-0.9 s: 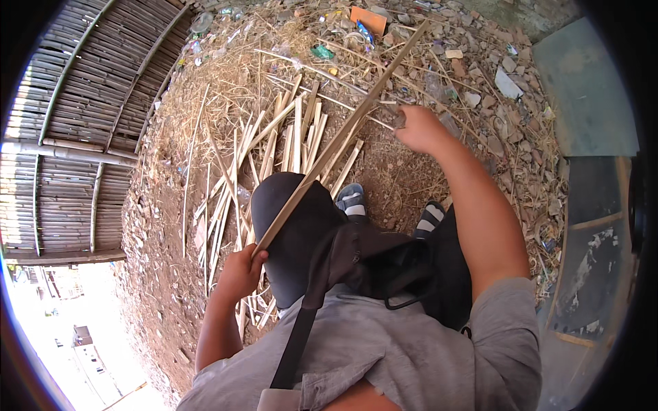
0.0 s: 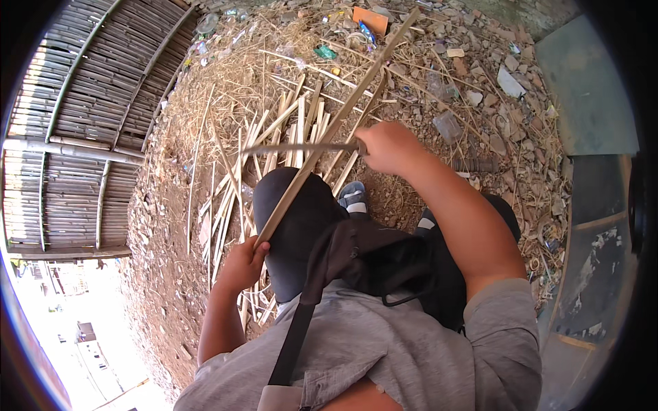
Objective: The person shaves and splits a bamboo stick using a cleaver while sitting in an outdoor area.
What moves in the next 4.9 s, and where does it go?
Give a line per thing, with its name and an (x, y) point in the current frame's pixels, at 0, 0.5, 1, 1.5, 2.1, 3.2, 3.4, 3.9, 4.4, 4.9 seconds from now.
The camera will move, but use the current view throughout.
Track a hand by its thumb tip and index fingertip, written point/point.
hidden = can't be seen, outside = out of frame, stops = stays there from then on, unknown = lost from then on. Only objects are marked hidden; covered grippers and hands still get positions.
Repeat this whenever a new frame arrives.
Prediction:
long flat bamboo strip: (334, 125) (346, 130) (350, 131) (352, 128) (351, 129) (348, 133) (349, 130) (351, 125) (350, 125) (336, 116)
cleaver with wooden handle: (311, 147) (313, 155) (349, 135) (359, 110) (341, 102) (334, 127) (345, 109) (322, 154) (331, 143) (330, 138)
left hand: (267, 244)/(263, 250) (267, 241)/(262, 248) (269, 240)/(263, 246) (270, 241)/(263, 245) (270, 240)/(264, 245) (272, 240)/(266, 245) (272, 239)/(266, 243) (271, 242)/(264, 247) (272, 241)/(265, 247) (272, 239)/(258, 232)
right hand: (371, 155)/(362, 139) (379, 152)/(373, 143) (389, 142)/(383, 126) (398, 132)/(395, 120) (395, 134)/(396, 121) (391, 145)/(390, 127) (392, 143)/(394, 132) (384, 159)/(381, 145) (384, 155)/(383, 138) (383, 153)/(385, 134)

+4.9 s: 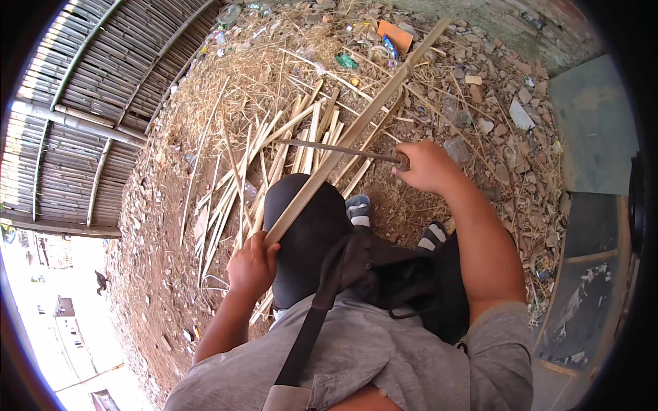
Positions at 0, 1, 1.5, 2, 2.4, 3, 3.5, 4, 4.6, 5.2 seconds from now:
long flat bamboo strip: (356, 129) (351, 136) (355, 143) (359, 150) (361, 146) (362, 149) (364, 149) (364, 144) (386, 145) (385, 148)
cleaver with wooden handle: (347, 151) (360, 113) (342, 144) (323, 175) (327, 175) (382, 107) (392, 105) (398, 95) (451, 79) (472, 77)
left hand: (277, 245)/(264, 236) (278, 250)/(277, 254) (281, 254)/(268, 253) (282, 255)/(265, 253) (282, 255)/(265, 252) (284, 253)/(265, 252) (283, 252)/(264, 252) (282, 253)/(264, 253) (271, 257)/(255, 260) (267, 261)/(251, 251)
right hand: (397, 172)/(401, 154) (398, 148)/(404, 131) (396, 170)/(395, 162) (390, 180)/(388, 174) (394, 179)/(391, 171) (412, 155)/(412, 141) (420, 150)/(424, 142) (420, 147)/(423, 135) (428, 121)/(432, 125) (441, 112)/(441, 111)

